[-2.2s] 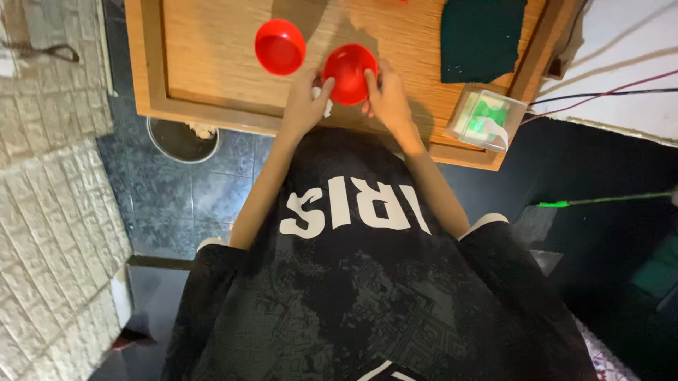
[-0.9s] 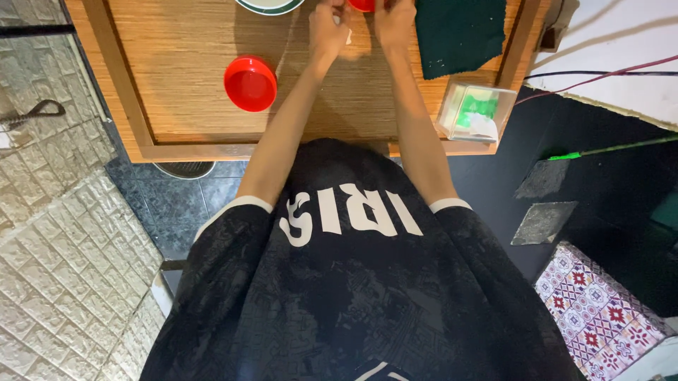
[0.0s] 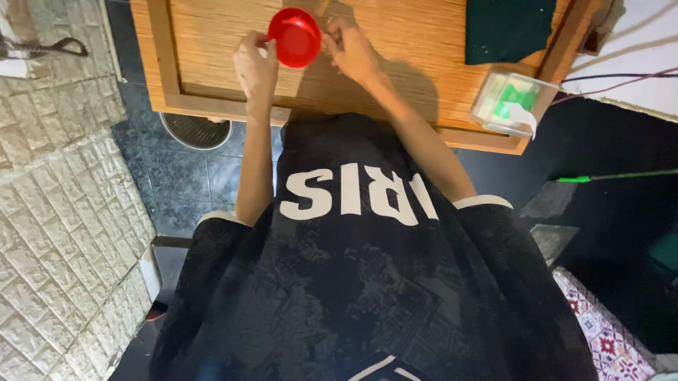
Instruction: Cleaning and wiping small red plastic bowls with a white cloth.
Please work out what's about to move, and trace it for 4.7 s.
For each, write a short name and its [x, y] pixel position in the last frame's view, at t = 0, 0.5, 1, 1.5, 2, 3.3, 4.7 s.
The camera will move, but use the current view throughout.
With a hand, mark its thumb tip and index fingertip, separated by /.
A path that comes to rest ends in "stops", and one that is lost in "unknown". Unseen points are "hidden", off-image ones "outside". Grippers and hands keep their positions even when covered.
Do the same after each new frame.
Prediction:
small red plastic bowl: [295, 37] [297, 38] [324, 30] [345, 46] [319, 47] [332, 75] [326, 71]
crumpled white cloth: [262, 51] [270, 56] [287, 57] [309, 48] hidden [336, 56] [329, 79]
left hand: [270, 40]/[269, 39] [272, 49]/[272, 49] [314, 58]/[288, 23] [341, 101]/[321, 11] [323, 95]/[315, 35] [339, 126]/[331, 32] [329, 127]/[330, 30]
right hand: [327, 37]/[327, 34] [323, 42]/[326, 40] [347, 31]/[352, 27] [366, 48]/[369, 44] [359, 52]/[353, 38] [343, 55]/[340, 44] [336, 89]/[321, 80]

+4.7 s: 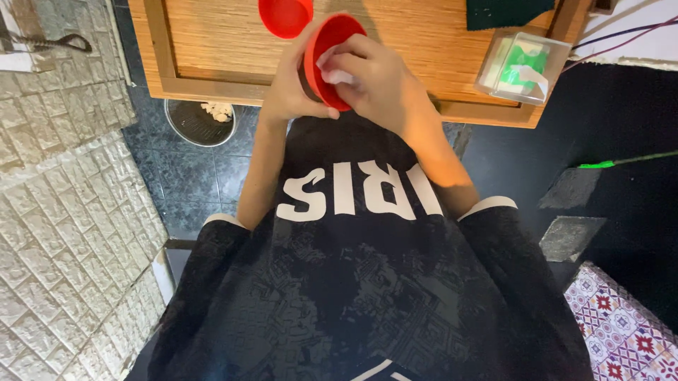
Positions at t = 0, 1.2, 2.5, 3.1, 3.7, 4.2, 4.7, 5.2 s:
small red plastic bowl: [333, 59] [341, 60] [404, 36] [385, 23] [353, 56] [351, 46] [343, 45] [335, 41]
crumpled white cloth: [335, 69] [333, 79] [405, 52] [398, 39] [361, 58] [349, 44] [341, 42] [335, 38]
left hand: [336, 119]/[334, 17] [338, 120]/[337, 22] [408, 60]/[384, 20] [387, 37]/[383, 33] [337, 62]/[339, 54] [332, 43]/[325, 52] [326, 47]/[322, 39] [337, 58]/[322, 27]
right hand: [342, 79]/[327, 70] [342, 99]/[335, 77] [470, 28]/outside outside [358, 31]/[352, 22] [358, 32]/[362, 32] [352, 36]/[353, 36] [349, 32]/[354, 29]

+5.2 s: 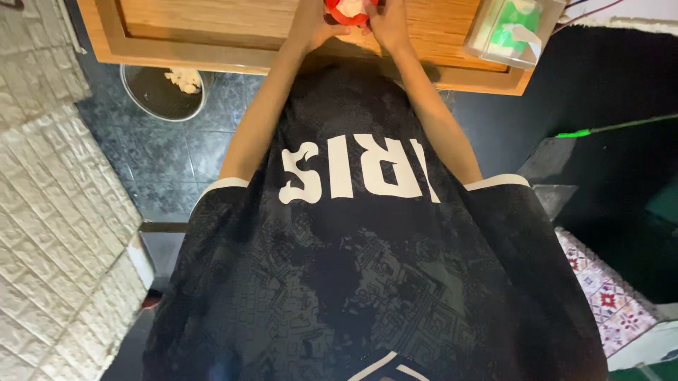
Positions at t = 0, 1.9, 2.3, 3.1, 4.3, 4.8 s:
small red plastic bowl: [350, 10] hidden outside outside outside outside
crumpled white cloth: [350, 6] outside outside outside outside outside

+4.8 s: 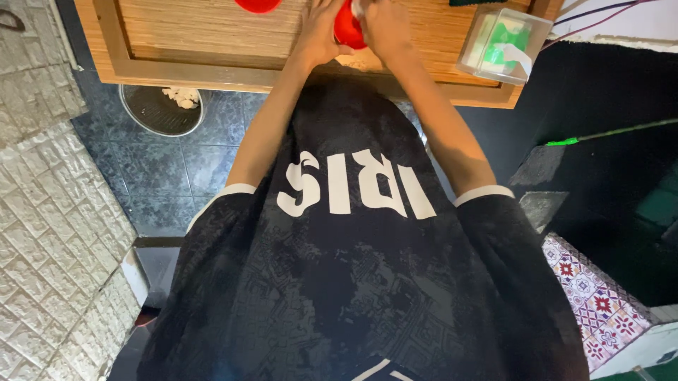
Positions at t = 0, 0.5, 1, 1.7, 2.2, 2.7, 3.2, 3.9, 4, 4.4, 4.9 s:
crumpled white cloth: [358, 7] [358, 39] [354, 32] [348, 23] [342, 16] hidden hidden hidden [343, 26] [358, 8] [344, 21]
left hand: [358, 55]/outside [357, 54]/[349, 1] [357, 54]/[348, 8] [354, 54]/[346, 10] [355, 53]/[342, 13] [354, 59]/outside [350, 59]/outside [354, 59]/outside [355, 58]/outside [354, 62]/outside [350, 61]/outside
right hand: [363, 16]/[366, 12] [374, 37]/[361, 33] [357, 33]/[357, 24] [356, 23]/[360, 15] [351, 23]/[352, 16] [359, 14]/[354, 12] [357, 41]/[362, 18] [354, 26]/[353, 22] [347, 33]/[353, 37] [364, 22]/[362, 17] [357, 36]/[354, 34]

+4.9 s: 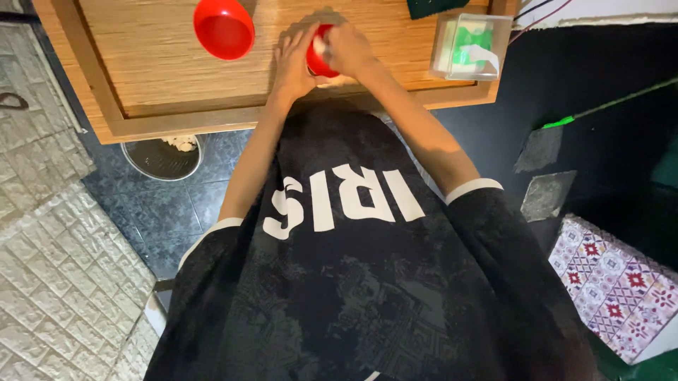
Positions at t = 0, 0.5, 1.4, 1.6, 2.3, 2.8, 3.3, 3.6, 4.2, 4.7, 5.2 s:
small red plastic bowl: [323, 52] [329, 47] [322, 39] [321, 37] [324, 37] [318, 45] [319, 46] [325, 42] [323, 41] [323, 41] [317, 49]
crumpled white cloth: [320, 45] [321, 61] [321, 33] [323, 32] [310, 48] [311, 37] [321, 29] [319, 59] [315, 60] [308, 49] [320, 32]
left hand: [331, 81]/[317, 22] [330, 80]/[319, 22] [335, 71]/[311, 13] [334, 69]/[309, 12] [327, 69]/[310, 14] [329, 75]/[308, 17] stops
right hand: [334, 57]/[331, 56] [334, 64]/[325, 56] [335, 43]/[332, 28] [335, 43]/[331, 31] [324, 57]/[320, 54] [322, 49]/[318, 40] [337, 38]/[331, 24] [321, 62]/[330, 62] [326, 63]/[319, 61] [324, 54]/[318, 49] [329, 44]/[323, 26]

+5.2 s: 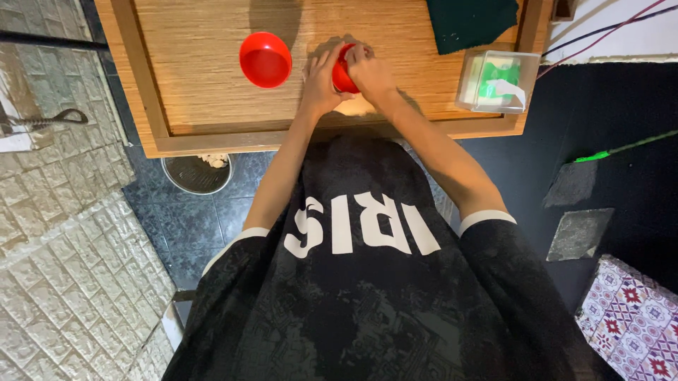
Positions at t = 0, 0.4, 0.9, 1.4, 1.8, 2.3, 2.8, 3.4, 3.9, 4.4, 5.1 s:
crumpled white cloth: [351, 54] [343, 83] [336, 75] [349, 64] [337, 81] [337, 77] [338, 79] [350, 58] [357, 68] [386, 58] [376, 82]
left hand: [357, 96]/[344, 43] [352, 96]/[343, 45] [350, 94]/[341, 45] [354, 102]/[341, 47] [349, 100]/[339, 48] [336, 91]/[339, 47] [346, 96]/[339, 47] [351, 101]/[339, 47] [352, 102]/[339, 44] [367, 93]/[355, 48] [357, 81]/[346, 39]
right hand: [359, 66]/[354, 49] [345, 85]/[352, 76] [343, 87]/[344, 78] [353, 76]/[353, 64] [345, 94]/[340, 84] [339, 84]/[336, 82] [349, 86]/[343, 77] [358, 71]/[350, 69] [359, 74]/[354, 61] [380, 62]/[385, 50] [371, 82]/[371, 67]

